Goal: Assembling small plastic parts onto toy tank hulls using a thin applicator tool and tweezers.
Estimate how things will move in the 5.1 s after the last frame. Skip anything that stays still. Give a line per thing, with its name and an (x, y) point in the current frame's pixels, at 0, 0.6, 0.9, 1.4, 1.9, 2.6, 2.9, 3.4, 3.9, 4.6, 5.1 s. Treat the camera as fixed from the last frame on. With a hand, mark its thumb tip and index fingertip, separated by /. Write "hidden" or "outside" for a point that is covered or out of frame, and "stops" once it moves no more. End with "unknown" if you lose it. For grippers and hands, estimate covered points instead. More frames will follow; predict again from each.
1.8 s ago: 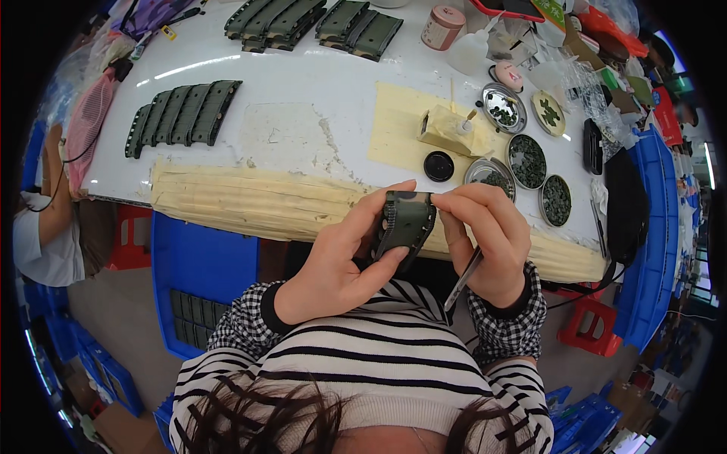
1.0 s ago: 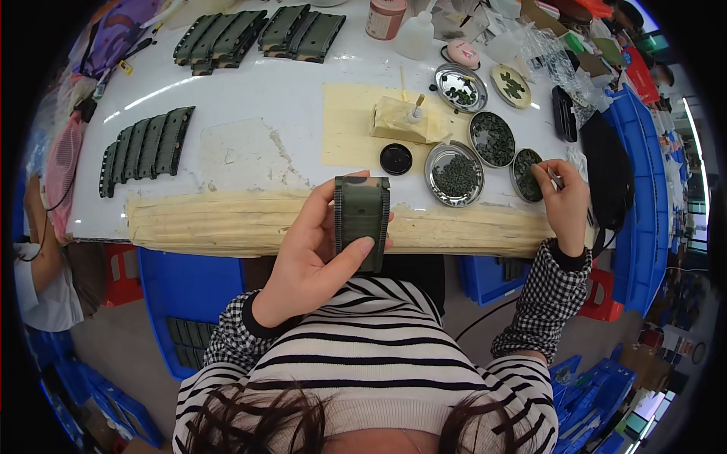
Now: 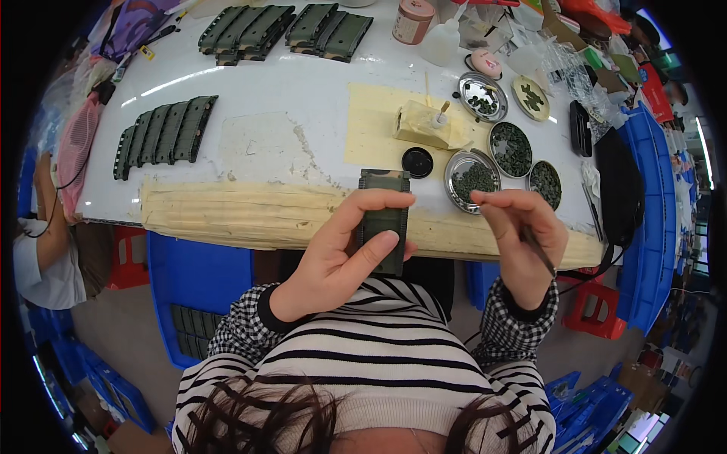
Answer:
green camouflage toy tank hull: (384, 220) (367, 209) (374, 216) (382, 218) (384, 224) (389, 211) (370, 219) (370, 230) (371, 235) (361, 226) (358, 216)
metal tweezers: (535, 246) (410, 291) (424, 297) (442, 264) (429, 262) (526, 185) (478, 135) (523, 215) (502, 204) (467, 152) (492, 231)
thin glue applicator stick: (444, 108) (444, 108) (444, 108) (444, 108) (444, 108) (444, 108) (447, 118) (446, 161) (421, 170) (447, 114) (440, 108)
left hand: (390, 239)/(403, 204) (370, 207)/(380, 218) (373, 212)/(375, 230) (389, 234)/(365, 150) (384, 240)/(385, 165) (382, 223)/(384, 168) (355, 190)/(383, 175) (351, 190)/(397, 178) (356, 194)/(400, 182) (341, 188)/(382, 176) (362, 219)/(364, 181)
right hand: (485, 208)/(487, 195) (394, 228)/(388, 204) (406, 239)/(397, 216) (413, 203)/(418, 189) (408, 204)/(406, 184) (479, 147)/(487, 126) (461, 116)/(461, 103) (471, 158)/(467, 147) (451, 161)/(441, 155) (456, 120)/(461, 108) (463, 243)/(458, 197)

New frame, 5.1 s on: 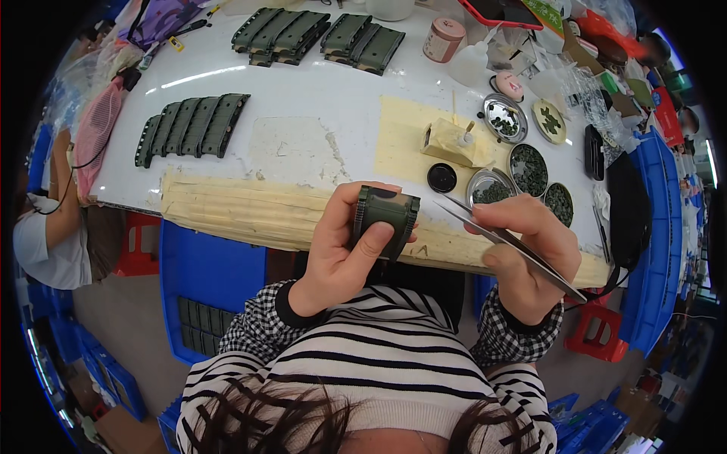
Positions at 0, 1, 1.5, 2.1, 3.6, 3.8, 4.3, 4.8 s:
green camouflage toy tank hull: (384, 225) (389, 226) (391, 225) (391, 222) (398, 227) (398, 228) (403, 233) (406, 232)
metal tweezers: (510, 244) (507, 248) (550, 210) (504, 151) (504, 154) (513, 168) (500, 203) (504, 206)
left hand: (387, 228)/(391, 191) (385, 234)/(384, 201) (392, 231)/(395, 196) (398, 231)/(410, 183) (404, 236)/(414, 192) (400, 235)/(405, 188) (407, 240)/(410, 195) (408, 240)/(412, 195)
right hand: (484, 254)/(480, 212) (460, 237)/(463, 219) (548, 199)/(518, 179) (486, 131)/(492, 124) (484, 130)/(491, 118) (483, 144)/(508, 106) (449, 195)/(433, 194) (455, 198)/(435, 195)

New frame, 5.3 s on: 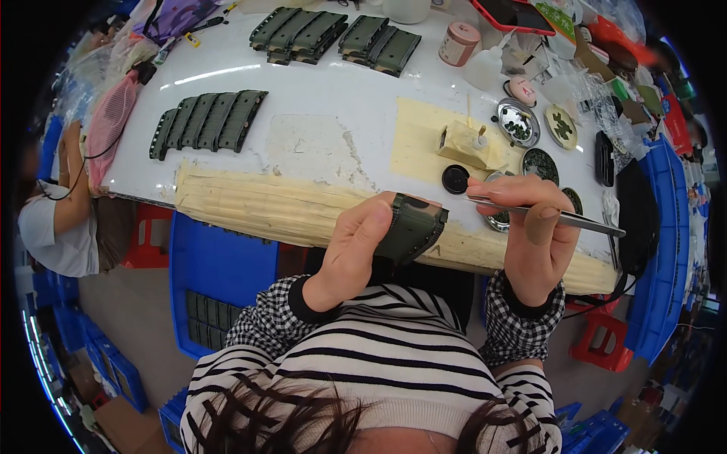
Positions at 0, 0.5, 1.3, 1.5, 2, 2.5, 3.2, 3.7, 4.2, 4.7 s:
green camouflage toy tank hull: (410, 229) (389, 213) (268, 130) stops
green camouflage toy tank hull: (268, 26) (268, 26) (268, 26) (268, 26) (248, 14) (338, 135) (400, 207) (405, 210) (438, 238) (435, 238)
metal tweezers: (545, 213) (553, 223) (555, 230) (548, 236) (553, 241) (539, 214) (537, 211) (536, 210) (496, 284) (514, 246)
left hand: (377, 206)/(418, 198) (347, 183)/(400, 175) (280, 86)/(264, 74) (248, 26)/(236, 25) (229, 11)/(222, 8) (321, 139)/(320, 106) (393, 188)/(410, 192) (400, 193)/(412, 210) (425, 198)/(440, 224) (421, 199)/(430, 230)
right hand: (544, 204)/(491, 196) (566, 215)/(509, 200) (560, 222)/(520, 211) (545, 228)/(507, 219) (546, 233)/(518, 220) (511, 200)/(508, 195) (509, 197)/(508, 195) (508, 198)/(506, 194) (452, 262)/(450, 231) (473, 240)/(459, 221)

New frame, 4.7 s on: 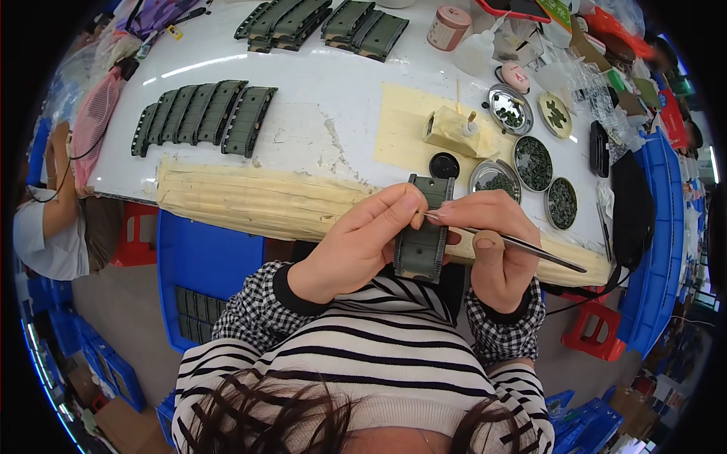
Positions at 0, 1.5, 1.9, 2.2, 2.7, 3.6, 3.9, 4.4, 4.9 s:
green camouflage toy tank hull: (423, 229) (363, 188) (352, 184) (361, 187) (360, 187) (357, 188) (360, 193) (365, 199) (368, 198)
metal tweezers: (507, 241) (499, 183) (520, 218) (494, 229) (493, 227) (483, 238) (478, 257) (478, 279) (476, 278)
left hand: (407, 189)/(417, 222) (365, 181)/(371, 144) (351, 171)/(360, 146) (364, 176)/(368, 152) unknown
right hand: (463, 234)/(447, 213) (466, 170)/(461, 165) (486, 198)/(470, 191) (457, 216)/(437, 202) (455, 210)/(436, 200) (436, 215)/(426, 205) (430, 231)/(426, 212) (425, 264)/(429, 233) (432, 259)/(431, 228)

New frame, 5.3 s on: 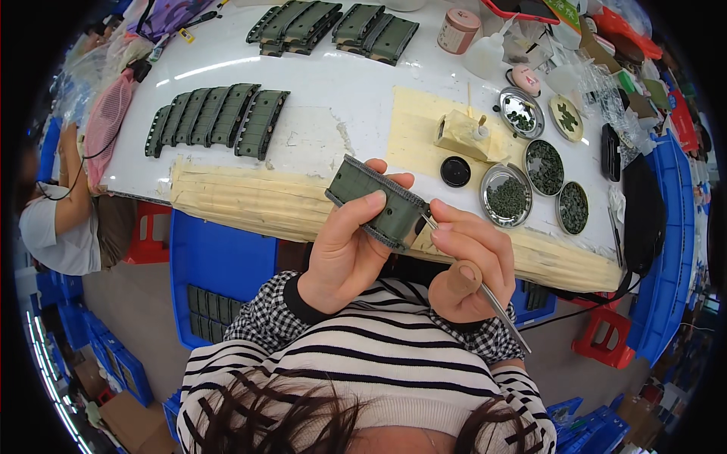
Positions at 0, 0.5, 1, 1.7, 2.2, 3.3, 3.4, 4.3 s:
green camouflage toy tank hull: (378, 203) (377, 204) (377, 200) (393, 205) (439, 239) (426, 241) (426, 242) (377, 196)
metal tweezers: (478, 284) (477, 282) (521, 272) (539, 205) (503, 261) (506, 232) (505, 234) (509, 192)
left hand: (370, 196)/(378, 163) (369, 198)/(375, 164) (365, 187)/(378, 160) (400, 200)/(396, 160) (421, 197)/(443, 216) (410, 195)/(419, 231) (408, 194)/(417, 232) (379, 191)/(377, 155)
right hand: (442, 260)/(438, 229) (446, 257)/(439, 229) (514, 265)/(485, 227) (511, 187)/(508, 187) (444, 262)/(451, 220) (470, 226)/(448, 217) (472, 227)/(449, 221) (475, 175)/(470, 171)

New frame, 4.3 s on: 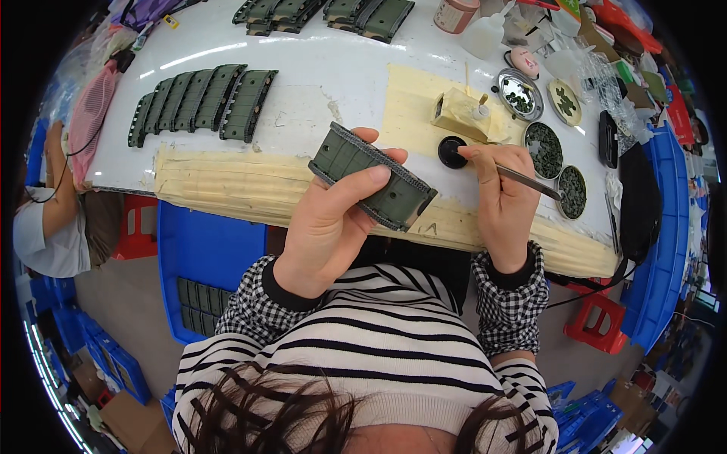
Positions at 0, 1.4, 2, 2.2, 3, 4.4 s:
green camouflage toy tank hull: (373, 177) (375, 168) (378, 171) (379, 172) (380, 173) (373, 116)
metal tweezers: (510, 174) (495, 253) (491, 271) (492, 271) (491, 269) (547, 398)
left hand: (375, 171)/(372, 133) (369, 160)/(376, 131) (371, 167)/(375, 131) (373, 167)/(376, 132) (374, 166)/(379, 134) (307, 91)/(387, 120)
right hand: (475, 156)/(470, 151) (439, 231)/(433, 211) (434, 256)/(430, 229) (433, 257)/(430, 229) (429, 256)/(431, 227) outside/(485, 442)

